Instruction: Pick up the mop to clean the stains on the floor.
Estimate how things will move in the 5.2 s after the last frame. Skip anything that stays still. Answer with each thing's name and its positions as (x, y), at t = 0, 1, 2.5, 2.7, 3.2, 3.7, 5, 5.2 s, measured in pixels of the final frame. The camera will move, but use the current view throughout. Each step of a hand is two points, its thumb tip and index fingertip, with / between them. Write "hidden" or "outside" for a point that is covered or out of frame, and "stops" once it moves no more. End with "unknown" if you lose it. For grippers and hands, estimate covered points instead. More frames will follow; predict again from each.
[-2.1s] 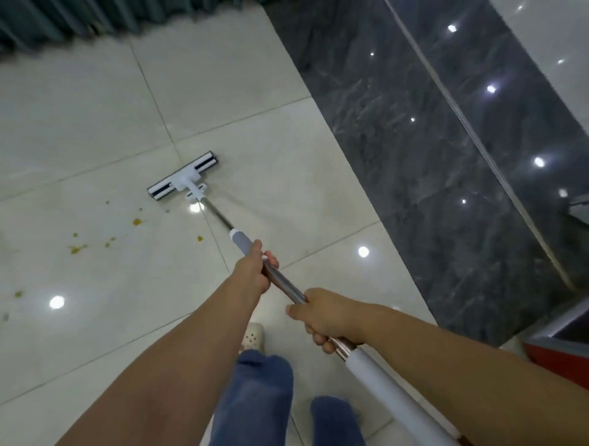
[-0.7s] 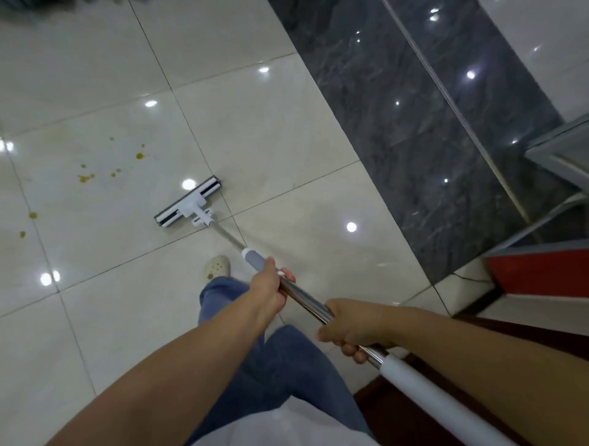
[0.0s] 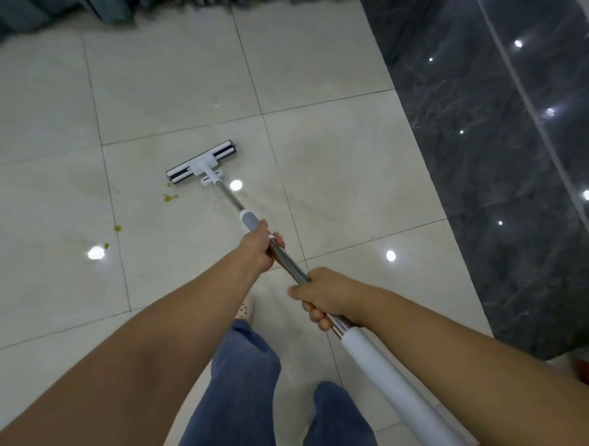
white sponge mop with steel pole: (250, 222) (183, 221) (8, 219) outside outside outside outside outside
left hand: (268, 220)/(271, 233) (211, 220)/(209, 232) (67, 215)/(67, 230) (22, 172)/(20, 184) (9, 198)/(12, 212) (61, 381)/(69, 395) outside outside
right hand: (287, 290)/(296, 297) (203, 295)/(212, 305) (26, 270)/(23, 294) outside outside outside outside outside

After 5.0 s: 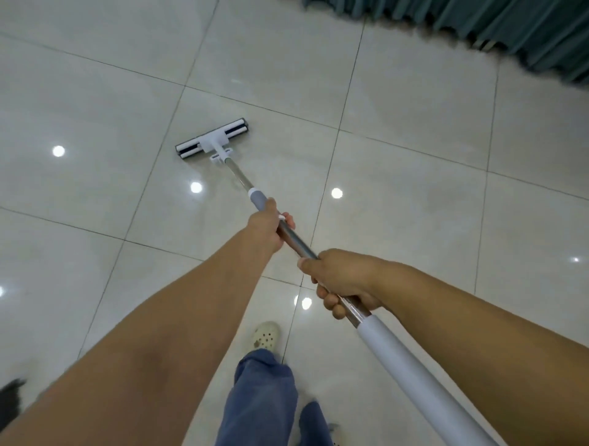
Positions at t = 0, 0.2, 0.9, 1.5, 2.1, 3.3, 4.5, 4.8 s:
white sponge mop with steel pole: (260, 200) (221, 174) outside outside (49, 281) outside (220, 80) (245, 95)
left hand: (277, 199)/(282, 213) (240, 176)/(241, 189) (344, 427)/outside outside (96, 263)/(98, 282) outside (239, 106)/(236, 113) (259, 119)/(256, 124)
right hand: (296, 261)/(310, 281) (247, 227)/(262, 241) outside outside (59, 359)/(74, 381) outside (203, 122)/(198, 132) (238, 141)/(237, 150)

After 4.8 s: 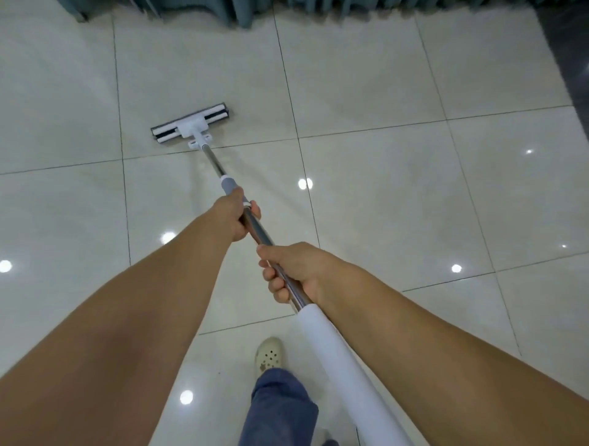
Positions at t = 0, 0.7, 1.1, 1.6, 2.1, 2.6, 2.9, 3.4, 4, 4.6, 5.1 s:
white sponge mop with steel pole: (230, 187) outside outside (582, 326) (505, 105) (515, 112) (568, 176) outside outside outside outside
left hand: (246, 193)/(247, 202) (484, 428)/outside outside (554, 325)/(559, 334) (475, 130)/(483, 132) (485, 135)/(489, 139) (534, 191)/(530, 200) outside outside outside outside
right hand: (256, 251)/(264, 267) outside outside outside (534, 153)/(550, 162) (551, 159)/(567, 170) outside outside outside outside outside

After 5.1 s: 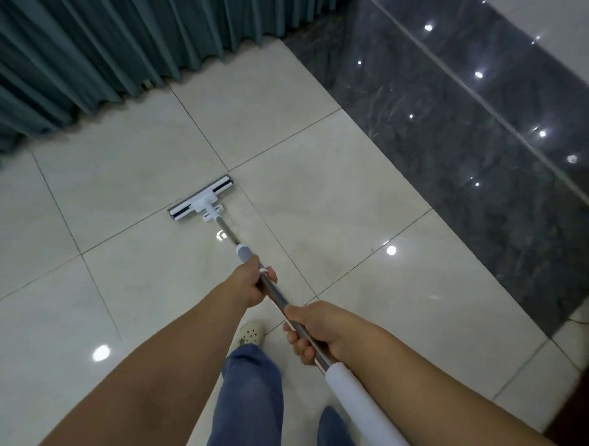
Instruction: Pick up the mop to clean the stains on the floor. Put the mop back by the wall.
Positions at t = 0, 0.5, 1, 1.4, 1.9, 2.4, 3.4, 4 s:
white sponge mop with steel pole: (246, 255) (380, 414) (420, 441) (450, 372) (439, 349) outside hidden hidden
left hand: (263, 259)/(264, 266) (420, 440)/outside outside (497, 435)/(500, 395) (473, 384)/(481, 364) outside unknown
right hand: (286, 312)/(290, 331) outside outside outside outside unknown

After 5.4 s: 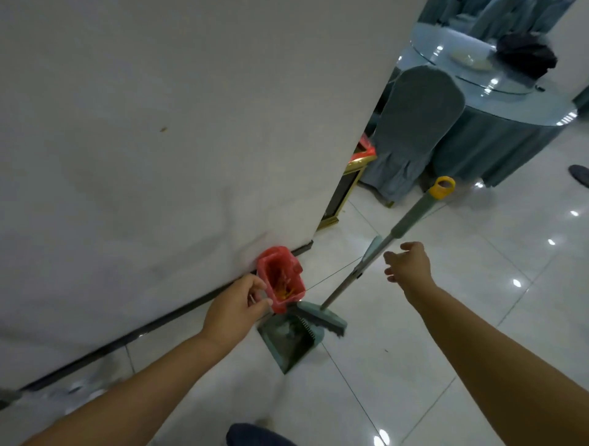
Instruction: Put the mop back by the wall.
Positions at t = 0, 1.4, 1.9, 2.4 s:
green broom and dustpan set: (329, 302) (131, 285) (130, 277) (173, 291)
left hand: (271, 300)/(268, 294) (84, 285)/(76, 281) (65, 287)/(56, 284) (106, 310)/(95, 308)
right hand: (384, 254)/(398, 245) (143, 231)/(158, 241) (145, 224)/(157, 219) (214, 261)/(214, 258)

